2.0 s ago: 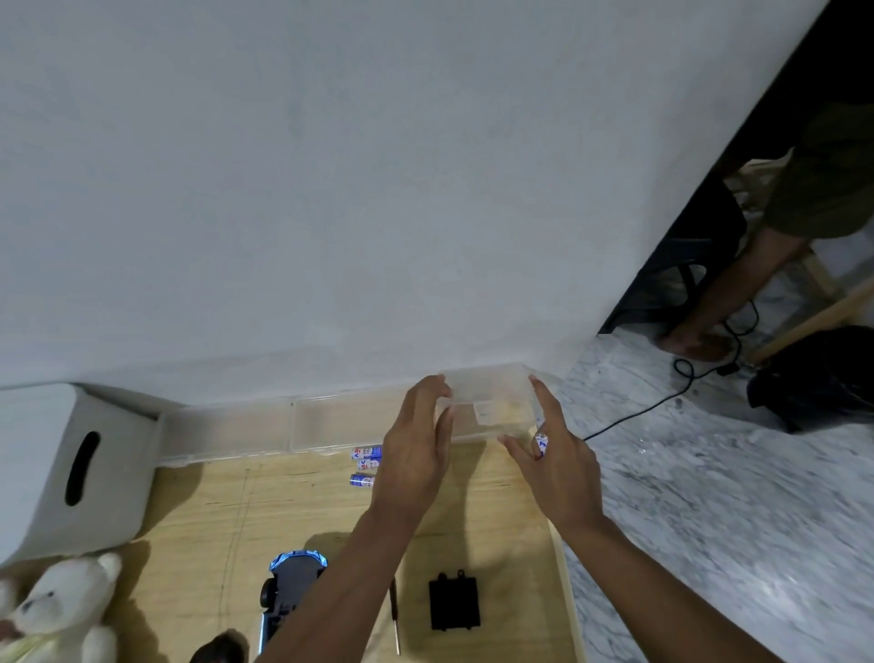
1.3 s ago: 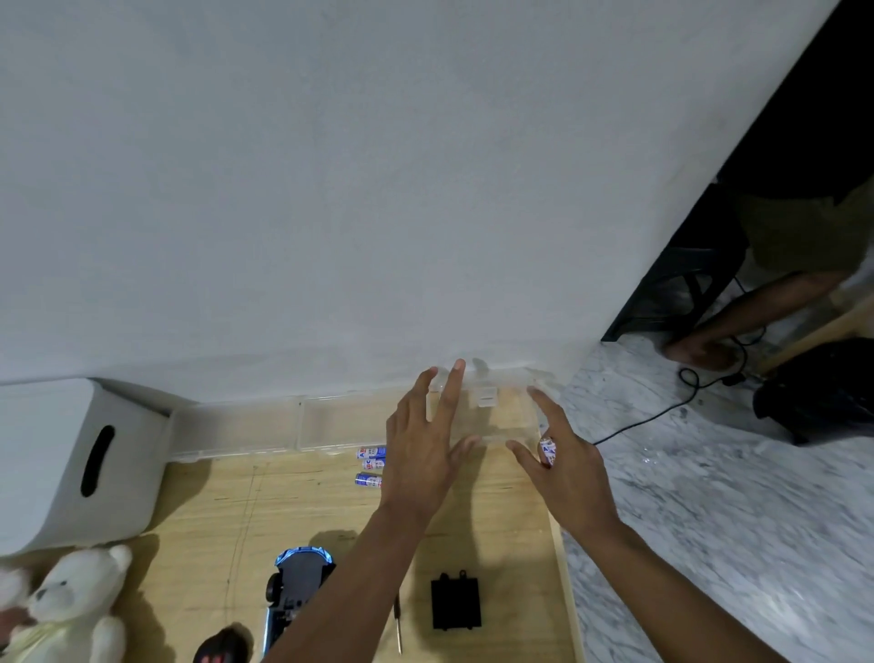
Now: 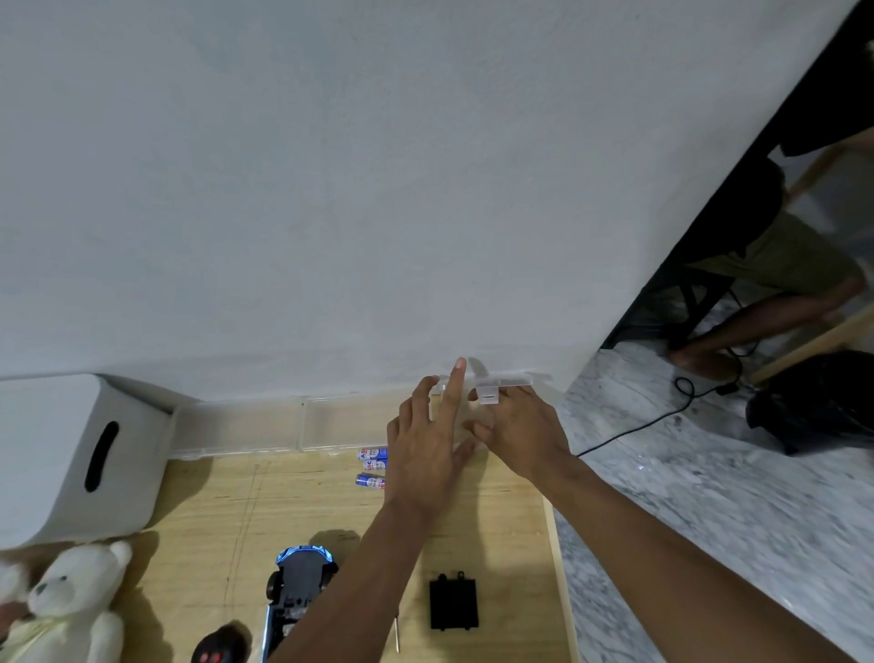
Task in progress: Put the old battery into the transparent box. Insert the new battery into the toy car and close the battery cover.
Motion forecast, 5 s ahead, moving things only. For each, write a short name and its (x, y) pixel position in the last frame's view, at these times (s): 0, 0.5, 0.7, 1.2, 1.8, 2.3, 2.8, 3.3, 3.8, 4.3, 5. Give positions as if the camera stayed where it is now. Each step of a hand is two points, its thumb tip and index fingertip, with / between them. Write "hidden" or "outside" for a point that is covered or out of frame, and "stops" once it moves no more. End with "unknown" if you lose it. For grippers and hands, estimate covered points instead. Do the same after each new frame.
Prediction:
blue toy car: (296, 597) (296, 597) (296, 597) (296, 597) (296, 597) (288, 645) (277, 601) (268, 578) (268, 572) stops
new blue AA battery: (373, 452) (373, 452) (373, 452) (373, 452) (373, 452) (373, 452) (373, 452) (373, 452) (368, 457) (368, 470) (300, 521)
new blue AA battery: (376, 465) (376, 465) (376, 465) (376, 465) (376, 465) (376, 465) (376, 465) (377, 494) hidden hidden (341, 539)
small transparent box lid: (490, 381) (493, 386) (494, 392) (489, 410) stops
left hand: (480, 434)/(455, 364) (488, 432)/(455, 365) (480, 431)/(460, 373) (448, 459)/(462, 424) (345, 525)/(341, 461) outside/(289, 555) (284, 640)/(273, 515) (278, 614)/(262, 498) (275, 609)/(263, 494) (267, 618)/(268, 506) (276, 611)/(268, 500)
right hand: (475, 420)/(473, 395) (540, 419)/(539, 395) (510, 410)/(502, 382) (492, 460)/(500, 428) (431, 491)/(423, 464) (382, 505)/(372, 490) (372, 491)/(380, 471) (380, 502)/(383, 483) (372, 482)/(373, 453) (383, 495)/(366, 463) (281, 532)/(292, 513)

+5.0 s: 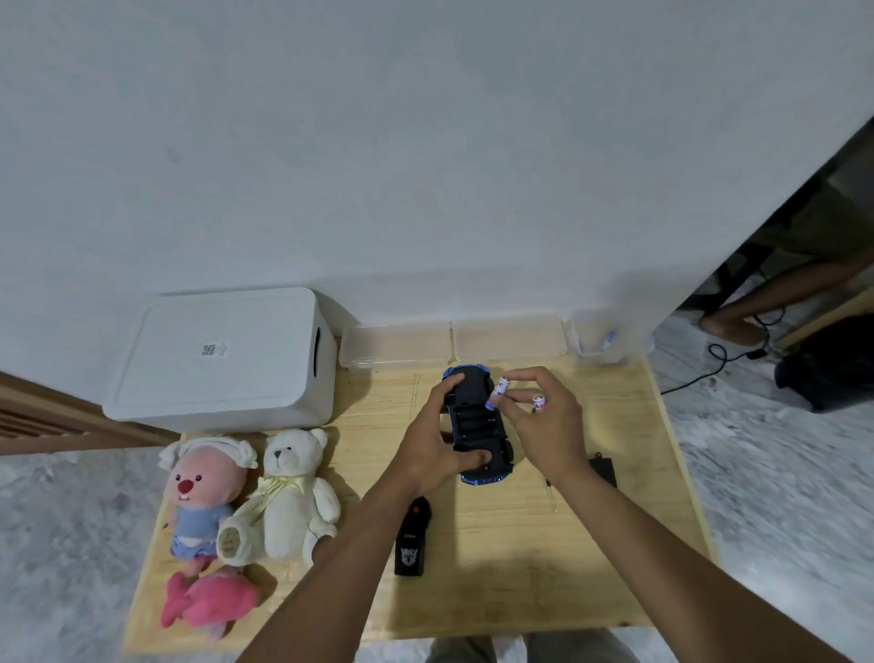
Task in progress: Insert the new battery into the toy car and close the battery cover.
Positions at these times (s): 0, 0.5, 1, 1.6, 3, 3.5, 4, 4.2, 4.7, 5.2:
blue toy car: (477, 425) (479, 418) (481, 432) (476, 434) (475, 433) (485, 437) (489, 433) (491, 434) (507, 446) (540, 459)
new blue AA battery: (497, 394) (479, 400) (477, 416) (470, 417) (472, 415) (481, 418) (486, 416) (489, 417) (504, 430) (535, 444)
new blue AA battery: (539, 402) (537, 413) (530, 406) (497, 414) (475, 427) (482, 431) (487, 430) (492, 430) (505, 443) (536, 456)
new blue AA battery: hidden hidden hidden hidden hidden (527, 433) (512, 438) (501, 447) (506, 459) (545, 470)
left hand: (485, 459)/(467, 381) (491, 453)/(470, 369) (489, 467)/(471, 379) (483, 470)/(462, 379) (482, 470)/(463, 380) (493, 474)/(472, 382) (497, 472)/(478, 381) (502, 474)/(478, 382) (511, 484)/(497, 392) (549, 495)/(526, 408)
right hand: (493, 396)/(505, 380) (489, 400)/(496, 400) (494, 412)/(495, 406) (479, 426)/(478, 406) (507, 426)/(484, 399) (510, 434)/(501, 415) (492, 443)/(530, 436) (494, 443)/(515, 446) (519, 448)/(535, 444) (611, 501)/(596, 452)

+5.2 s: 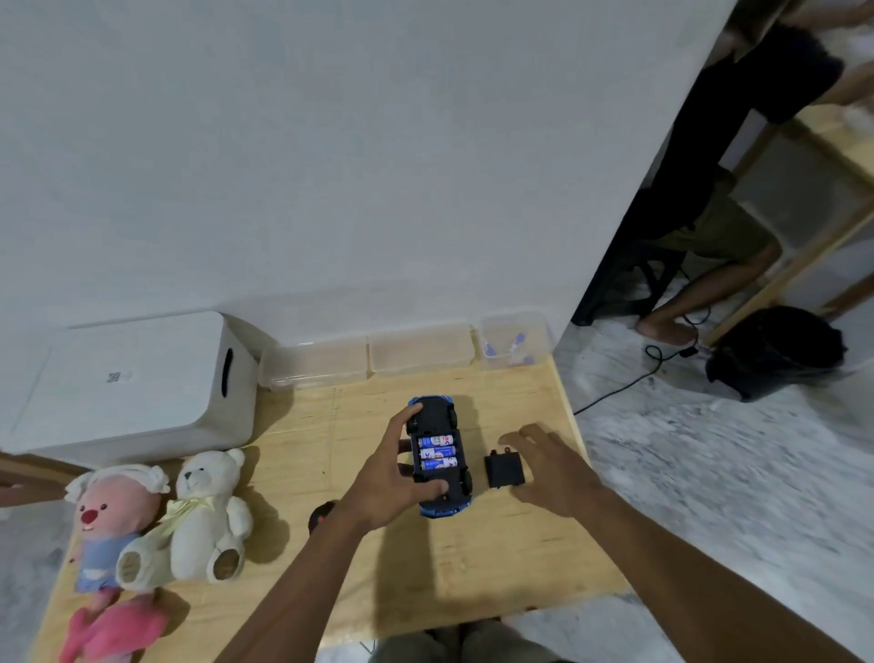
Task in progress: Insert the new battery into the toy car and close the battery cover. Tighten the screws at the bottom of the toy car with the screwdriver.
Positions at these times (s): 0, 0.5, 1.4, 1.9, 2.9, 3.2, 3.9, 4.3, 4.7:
blue toy car: (438, 455) (446, 462) (459, 453) (455, 452) (414, 449) (403, 451) (435, 415) stops
black battery cover: (504, 469) (505, 431) (465, 446) (460, 447) (415, 446) (401, 448) (432, 408) (434, 402) (433, 401)
small black screwdriver: (458, 478) (458, 478) (458, 478) (458, 478) (458, 478) (457, 465) (460, 359) stops
left hand: (444, 487)/(423, 408) (454, 496)/(428, 419) (465, 488)/(441, 407) (462, 487)/(435, 405) (425, 482)/(392, 406) (412, 485)/(380, 410) (443, 446)/(412, 371) stops
right hand: (516, 491)/(503, 447) (500, 458)/(504, 426) (463, 452)/(454, 426) (459, 453)/(451, 427) (465, 414)/(473, 410) (456, 473)/(463, 466) (459, 363)/(463, 349) stops

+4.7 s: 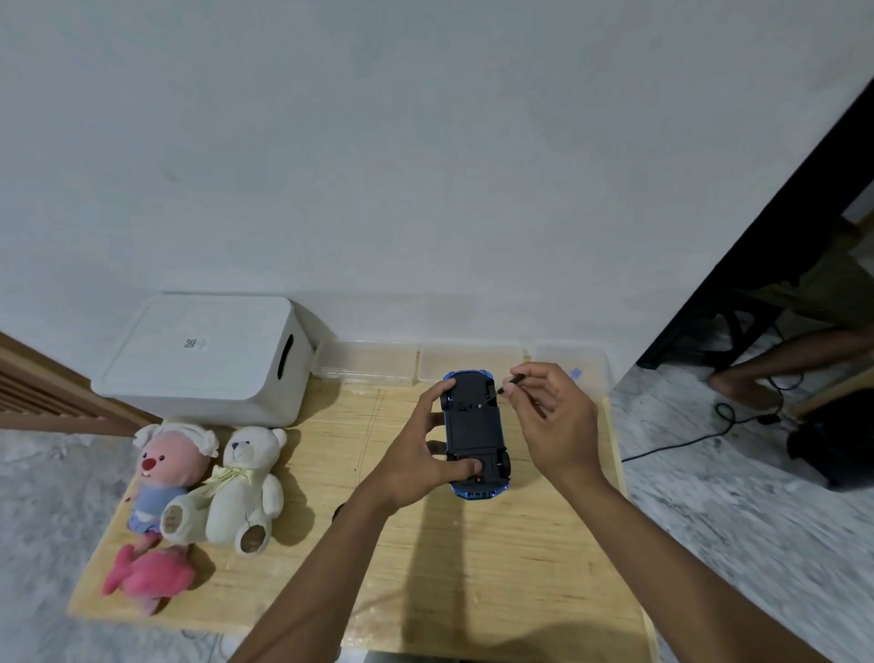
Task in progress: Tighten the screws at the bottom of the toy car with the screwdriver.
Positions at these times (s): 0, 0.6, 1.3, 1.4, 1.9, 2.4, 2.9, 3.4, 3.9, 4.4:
blue toy car: (475, 435) (472, 436) (465, 442) (468, 444) (474, 442) (474, 439) (470, 440) (465, 436) (437, 439) (392, 451)
black battery cover: (475, 429) (472, 432) (465, 438) (468, 440) (472, 436) (472, 434) (469, 434) (465, 432) (438, 433) (393, 445)
small black screwdriver: (509, 384) (503, 387) (484, 388) (486, 388) (488, 379) (493, 376) (486, 377) (484, 374) (444, 380) (379, 396)
left hand: (480, 468)/(458, 385) (475, 469)/(455, 387) (470, 476)/(450, 391) (471, 477)/(452, 392) (477, 474)/(456, 389) (477, 472)/(458, 387) (474, 472)/(455, 386) (468, 469)/(450, 382) (437, 472)/(427, 380) (388, 487)/(388, 389)
right hand: (509, 387)/(515, 373) (503, 390)/(508, 376) (471, 388)/(471, 382) (471, 388)/(469, 380) (486, 380)/(476, 368) (489, 376)/(478, 368) (480, 375)/(476, 369) (472, 372)/(476, 369) (446, 375)/(437, 363) (402, 387)/(392, 373)

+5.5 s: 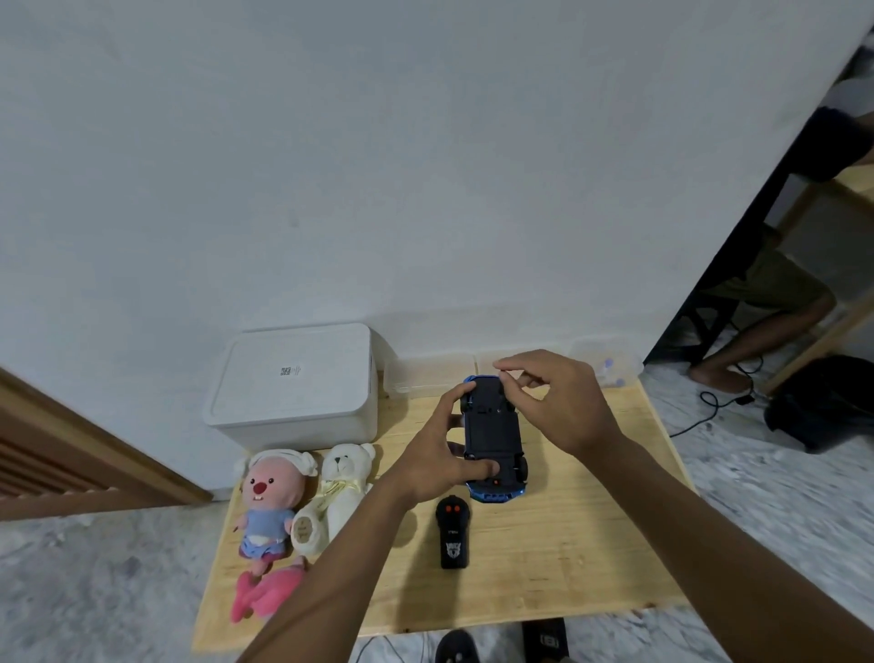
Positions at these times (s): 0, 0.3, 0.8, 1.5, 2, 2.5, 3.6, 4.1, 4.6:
blue toy car: (493, 439) (491, 442) (495, 441) (495, 444) (499, 445) (500, 442) (500, 446) (508, 453) (519, 449)
black battery cover: (493, 432) (491, 435) (487, 437) (495, 436) (497, 437) (500, 434) (500, 439) (506, 449) (523, 444)
small black screwdriver: (509, 373) (509, 376) (485, 435) (522, 377) (514, 384) (514, 384) (515, 378) (552, 416) (553, 419)
left hand: (495, 467)/(478, 384) (493, 469)/(476, 386) (501, 470)/(482, 388) (498, 470)/(479, 391) (502, 472)/(481, 391) (504, 471)/(483, 390) (504, 475)/(483, 394) (509, 482)/(494, 405) (506, 455)/(492, 403)
right hand: (504, 377)/(497, 366) (501, 379)/(496, 369) (500, 423)/(473, 420) (515, 401)/(518, 372) (508, 399)/(506, 389) (508, 398)/(508, 392) (505, 394)/(515, 387) (525, 412)/(549, 437) (547, 417)/(533, 425)

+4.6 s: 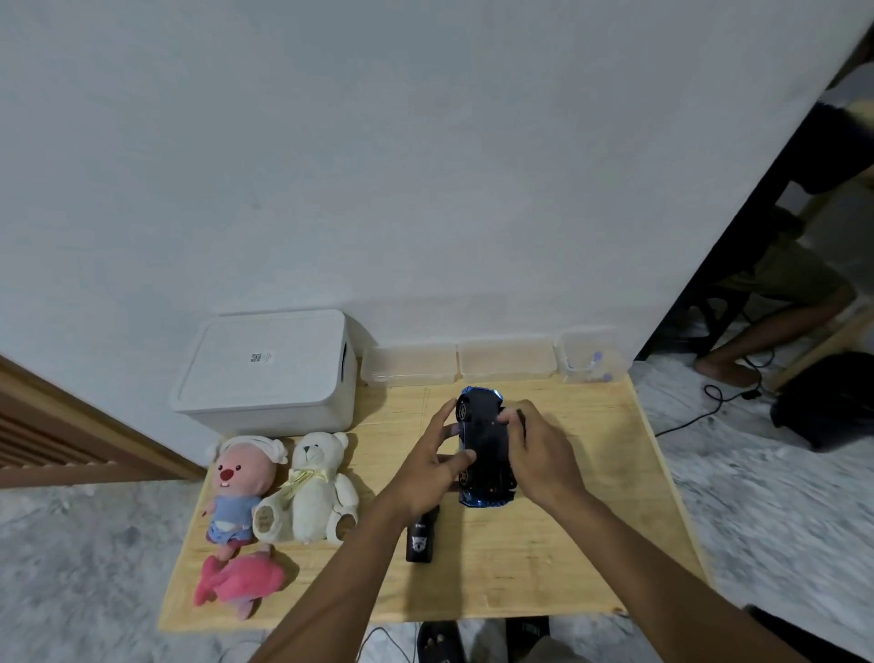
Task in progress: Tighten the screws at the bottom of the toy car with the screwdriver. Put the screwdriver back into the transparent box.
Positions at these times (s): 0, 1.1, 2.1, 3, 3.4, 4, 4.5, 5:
blue toy car: (485, 447) (500, 444) (498, 468) stops
small black screwdriver: (522, 418) hidden (549, 473) hidden hidden (460, 322) (422, 357) (405, 362)
long transparent box lid: (410, 364) (410, 364) (410, 364) (410, 364) (410, 359) (412, 331) stops
left hand: (471, 454)/(460, 399) (495, 438)/(470, 398) (503, 459)/(478, 423) (407, 382)/(369, 348) (395, 376)/(367, 344) (395, 372)/(363, 322) stops
right hand: (515, 416)/(501, 424) (509, 433)/(519, 389) (557, 476)/(552, 475) (452, 379)/(444, 347) (440, 369)/(435, 341) (436, 326)/(449, 316) (433, 358)/(417, 349) (421, 354)/(417, 347)

